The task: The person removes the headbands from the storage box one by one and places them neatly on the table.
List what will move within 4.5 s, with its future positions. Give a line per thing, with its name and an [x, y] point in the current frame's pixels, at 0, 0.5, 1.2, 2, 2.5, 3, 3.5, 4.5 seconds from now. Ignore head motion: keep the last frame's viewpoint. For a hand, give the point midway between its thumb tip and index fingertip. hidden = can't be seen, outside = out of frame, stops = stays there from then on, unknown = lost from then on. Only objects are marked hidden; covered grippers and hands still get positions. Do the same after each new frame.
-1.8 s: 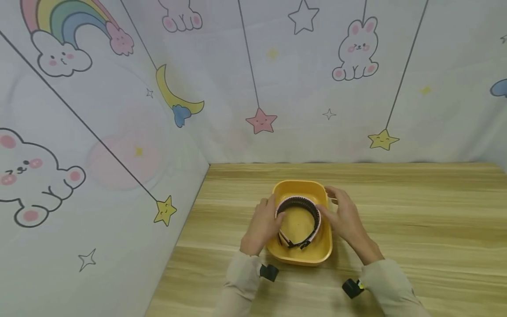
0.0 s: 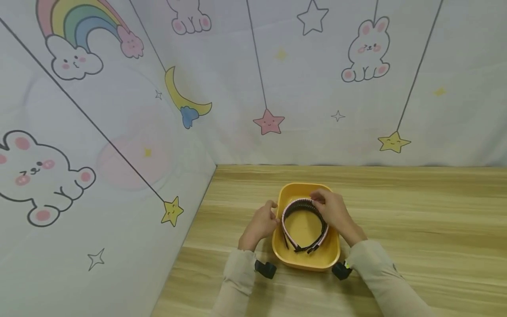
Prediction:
pink toothed headband with black tips: [304, 199] [307, 190] [323, 171] [341, 167] [350, 168] [352, 176] [349, 180] [355, 180]
right hand: [306, 197] [310, 188] [327, 170] [345, 166] [354, 169] [356, 176] [353, 179] [345, 171]

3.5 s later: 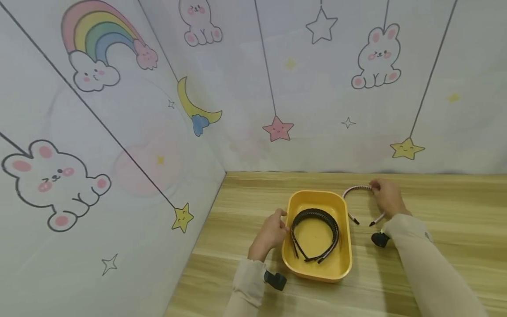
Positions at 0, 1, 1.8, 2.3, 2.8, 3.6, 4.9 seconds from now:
thin black headband: [315, 210] [315, 210] [315, 210] [315, 210] [314, 209] [314, 207] [329, 183]
right hand: [365, 186] [356, 178] [322, 183] [313, 199] [312, 204] [313, 204] [328, 181]

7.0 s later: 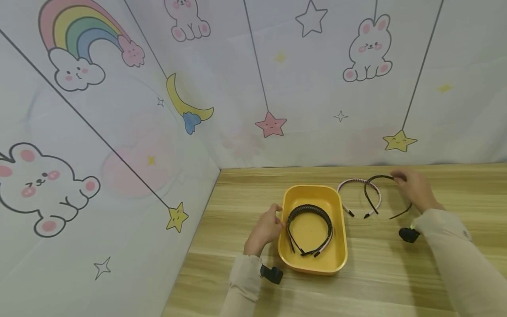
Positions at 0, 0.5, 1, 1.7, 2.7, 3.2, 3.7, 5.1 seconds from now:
thin black headband: [384, 176] [394, 180] [398, 180] [400, 182] [407, 188] stops
right hand: [385, 175] [398, 180] [402, 180] [403, 183] [400, 178] [390, 173] [375, 176] [327, 184]

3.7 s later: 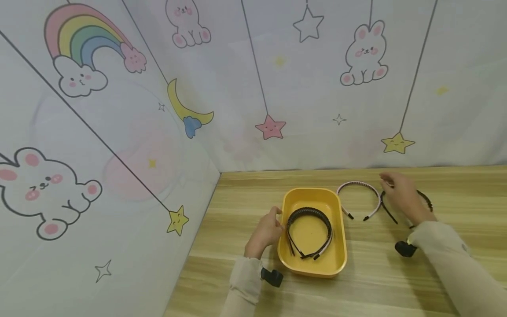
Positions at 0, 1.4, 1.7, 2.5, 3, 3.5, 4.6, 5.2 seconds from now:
thin black ridged headband: [308, 209] [308, 209] [308, 209] [308, 209] [307, 209] [307, 208] [308, 203] [316, 199]
right hand: [374, 178] [326, 186] [317, 193] [306, 200] [303, 200] [305, 202] [306, 200] [315, 196]

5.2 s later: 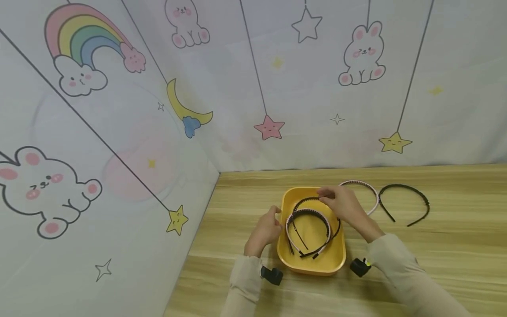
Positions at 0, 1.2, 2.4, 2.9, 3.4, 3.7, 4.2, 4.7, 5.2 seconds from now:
thin black ridged headband: [314, 198] [347, 200] [364, 216] [361, 218] [360, 219] stops
right hand: [313, 195] [348, 197] [365, 212] [362, 215] [359, 216] [358, 217] [358, 217] [359, 216] [355, 205]

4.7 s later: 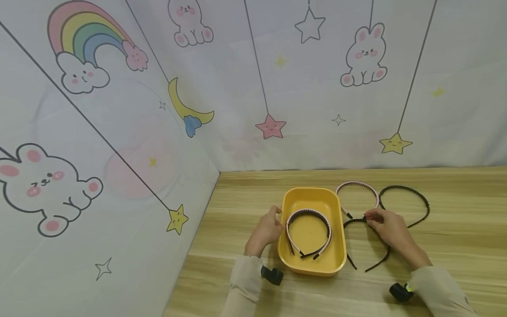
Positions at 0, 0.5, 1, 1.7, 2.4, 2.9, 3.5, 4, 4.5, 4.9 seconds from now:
right hand: [359, 217] [356, 206] [344, 195] [323, 193] [309, 198] [305, 201] [304, 205] [304, 206] [303, 203] [306, 200]

